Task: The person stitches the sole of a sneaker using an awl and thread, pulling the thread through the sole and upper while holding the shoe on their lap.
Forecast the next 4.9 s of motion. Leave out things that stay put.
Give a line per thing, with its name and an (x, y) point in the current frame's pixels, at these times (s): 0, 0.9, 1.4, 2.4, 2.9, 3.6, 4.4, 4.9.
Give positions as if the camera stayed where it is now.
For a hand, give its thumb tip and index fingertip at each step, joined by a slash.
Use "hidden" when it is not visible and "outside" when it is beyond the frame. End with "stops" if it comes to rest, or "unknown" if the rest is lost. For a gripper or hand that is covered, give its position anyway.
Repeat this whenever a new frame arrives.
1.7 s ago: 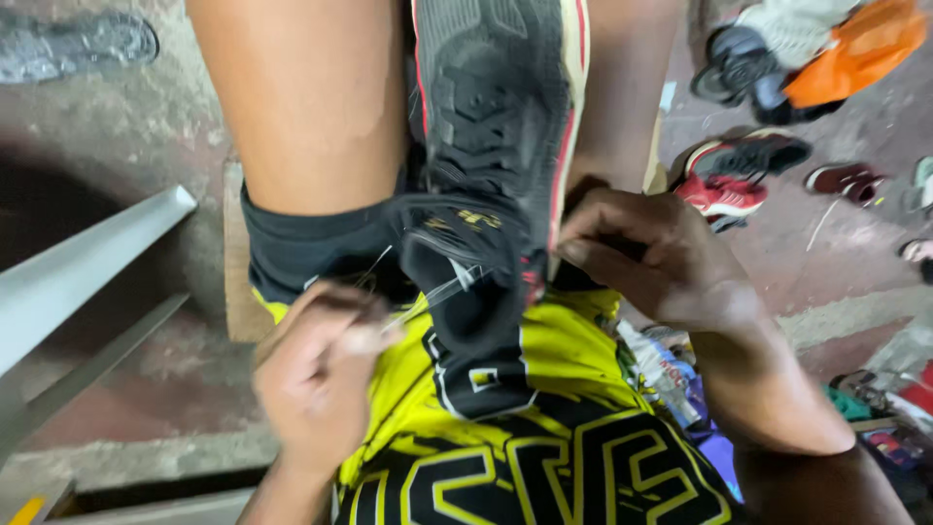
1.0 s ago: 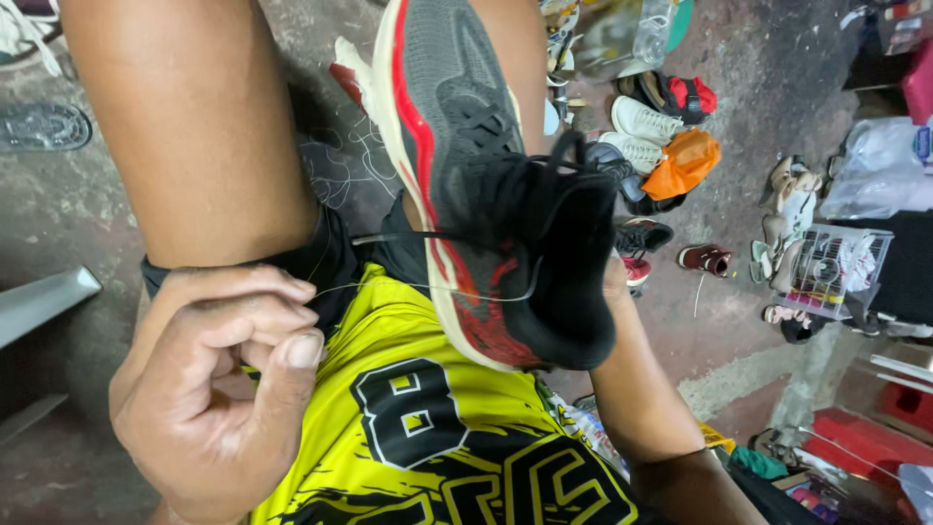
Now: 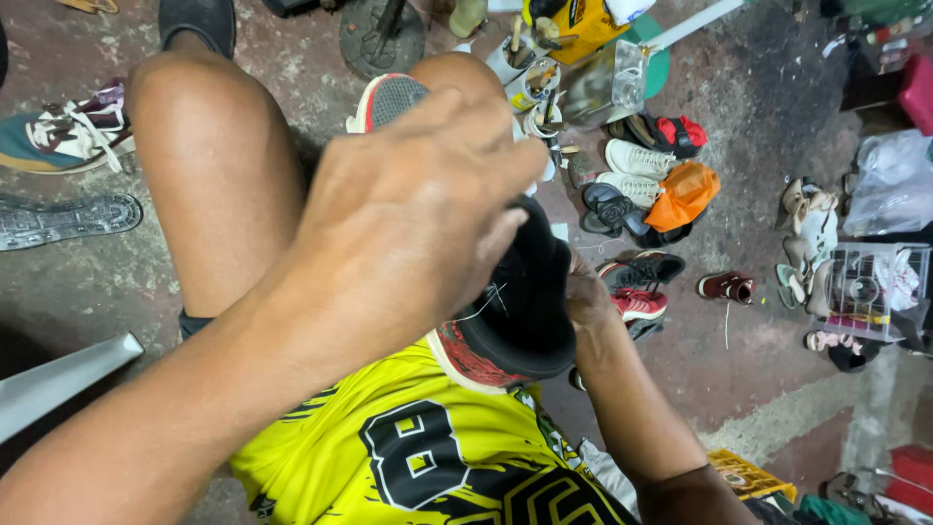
gray, red and cream sneaker: (510, 270) (408, 203) (410, 210) (402, 208) (404, 233) (411, 209) (412, 214) (410, 193)
white thread: (484, 303) (322, 314) (433, 298) hidden hidden (485, 258) stops
left hand: (506, 216)/(503, 187) (455, 320)/(434, 287) (411, 312)/(413, 313) (384, 312)/(376, 306) (375, 331)/(377, 320) (388, 317)/(375, 328) (416, 310)/(406, 321) (437, 287)/(420, 260)
right hand: (557, 284)/(513, 241) (501, 273)/(502, 281) (497, 273)/(488, 281) (477, 281)/(468, 278) (471, 305)/(456, 301) (485, 309)/(470, 280) (472, 295)/(508, 286) (500, 302)/(490, 269)

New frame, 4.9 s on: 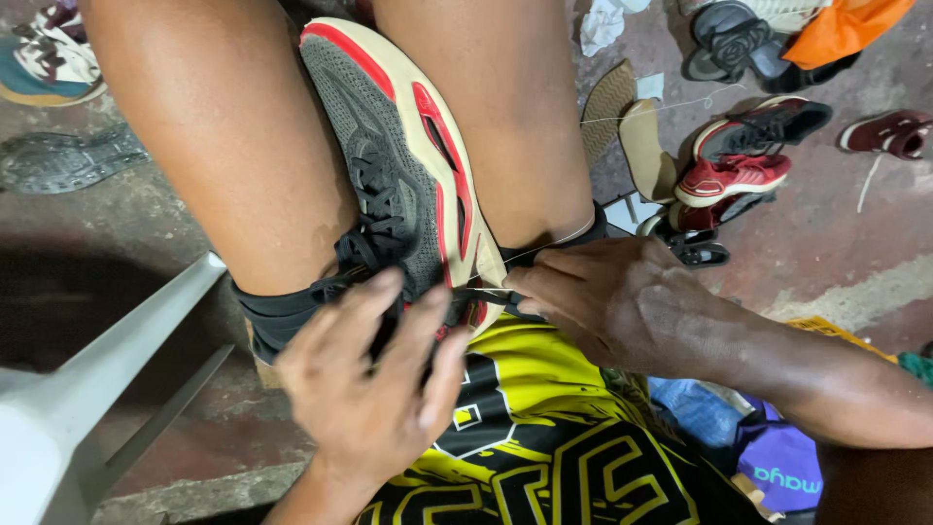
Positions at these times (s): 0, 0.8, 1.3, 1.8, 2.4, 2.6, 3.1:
gray, red and cream sneaker: (405, 190) (399, 185) (403, 179) (407, 175) (414, 176) (415, 170) (401, 183)
stitching awl: (507, 293) (498, 292) (528, 301) (505, 288) (509, 281) (573, 280) (569, 297)
white thread: (532, 251) (532, 251) (532, 251) (532, 251) (532, 251) (473, 268) (510, 282)
left hand: (447, 327)/(419, 304) (457, 297)/(458, 275) (461, 300)/(461, 272) (464, 298)/(461, 271) (452, 292)/(447, 264) (448, 292)/(441, 261) (462, 309)/(448, 278)
right hand: (533, 323)/(519, 280) (545, 316)/(508, 283) (531, 286)/(523, 334) (564, 304)/(521, 282) (578, 286)/(527, 265) (620, 307)/(589, 270) (596, 317)/(573, 287)

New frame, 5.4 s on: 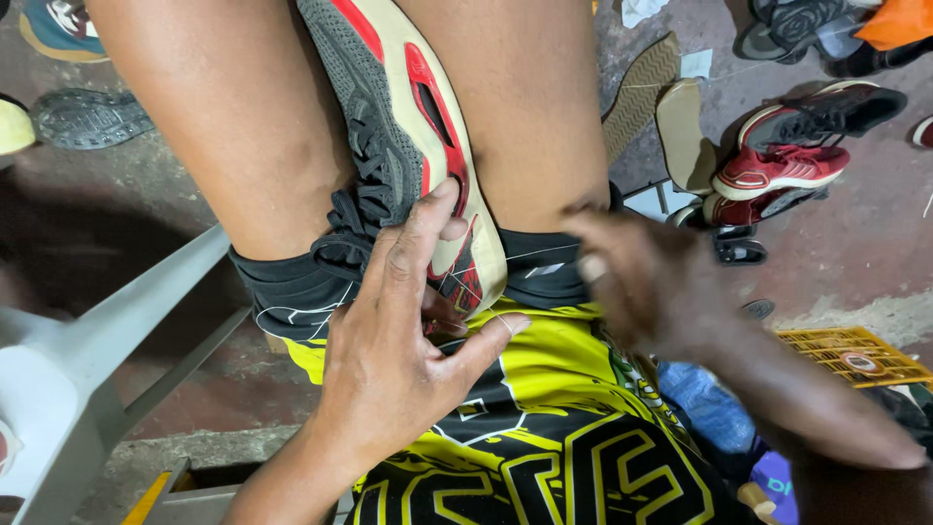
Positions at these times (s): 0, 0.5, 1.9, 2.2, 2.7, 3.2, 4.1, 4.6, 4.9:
gray, red and cream sneaker: (405, 153) (410, 180) (418, 182) (424, 172) (425, 172) (421, 179) (423, 168) (426, 167) (417, 165)
stitching awl: hidden (556, 280) (525, 269) (519, 272) (508, 266) (513, 269) (522, 272) (609, 237) (524, 239)
white thread: (466, 270) (500, 265) (367, 327) (357, 330) (470, 267) (472, 277) (480, 262) (514, 268) (453, 275)
left hand: (518, 326)/(436, 178) (346, 344)/(352, 320) (317, 348)/(325, 349) (305, 349)/(292, 397) (332, 313)/(295, 294) (380, 282)/(370, 280) (403, 293)/(363, 315) (407, 303)/(397, 303) (411, 299)/(393, 309)
right hand: (605, 250)/(593, 222) (540, 316)/(526, 236) (481, 298)/(488, 217) (457, 300)/(476, 223) (461, 300)/(475, 223) (467, 306)/(479, 229) (511, 284)/(516, 266) (566, 257)/(569, 271) (493, 254)/(504, 268)

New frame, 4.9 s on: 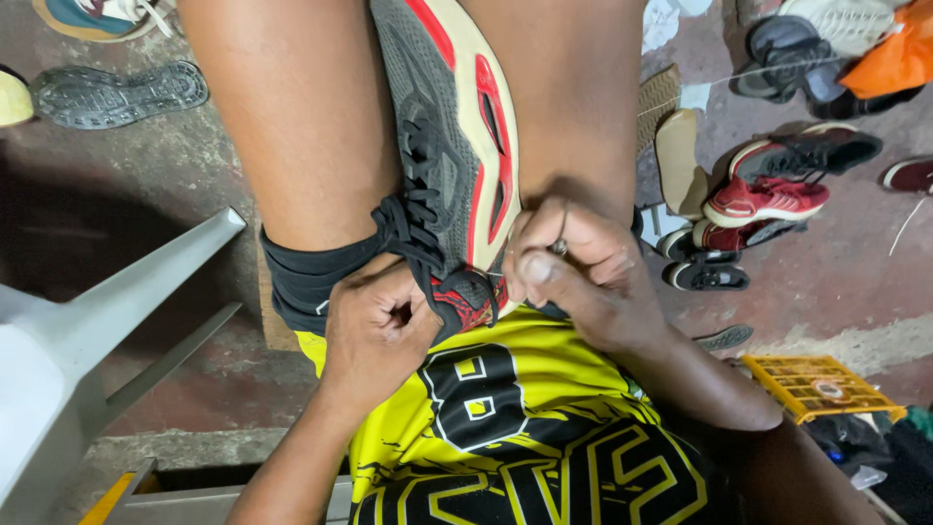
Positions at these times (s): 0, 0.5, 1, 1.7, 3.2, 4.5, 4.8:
gray, red and cream sneaker: (452, 168) (456, 159) (443, 167) (452, 178) (432, 169) (443, 176) (444, 170)
stitching awl: (560, 245) (525, 259) (621, 243) (565, 270) (534, 279) (502, 285) (496, 282)
white thread: (496, 273) (490, 238) (549, 212) (550, 180) stops
left hand: (432, 298)/(415, 306) (437, 302)/(421, 306) (462, 264)/(452, 240) (408, 289)/(428, 253) (461, 284)/(455, 270) (458, 283)/(446, 247) (460, 280)/(447, 248)
right hand: (530, 257)/(537, 272) (476, 260)/(504, 276) (633, 215)/(592, 218) (554, 270)/(544, 254) (534, 285)/(519, 263) (521, 290)/(490, 265) (519, 290)/(489, 263)

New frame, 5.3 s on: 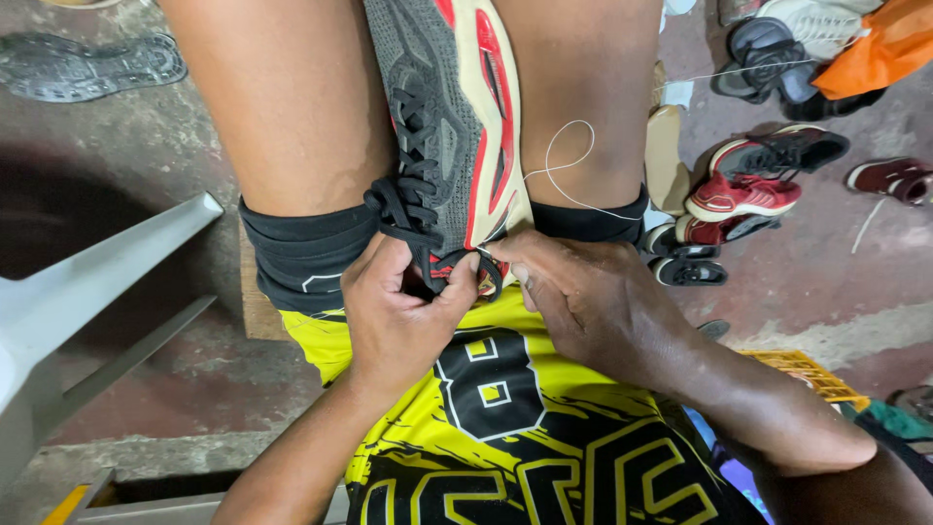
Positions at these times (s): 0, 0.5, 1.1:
stitching awl: (499, 258) (482, 257) (479, 256)
left hand: (470, 258)/(448, 237) (464, 263)/(434, 256) (458, 263)/(429, 258)
right hand: (526, 275)/(496, 245) (521, 292)/(499, 261) (521, 312)/(496, 266)

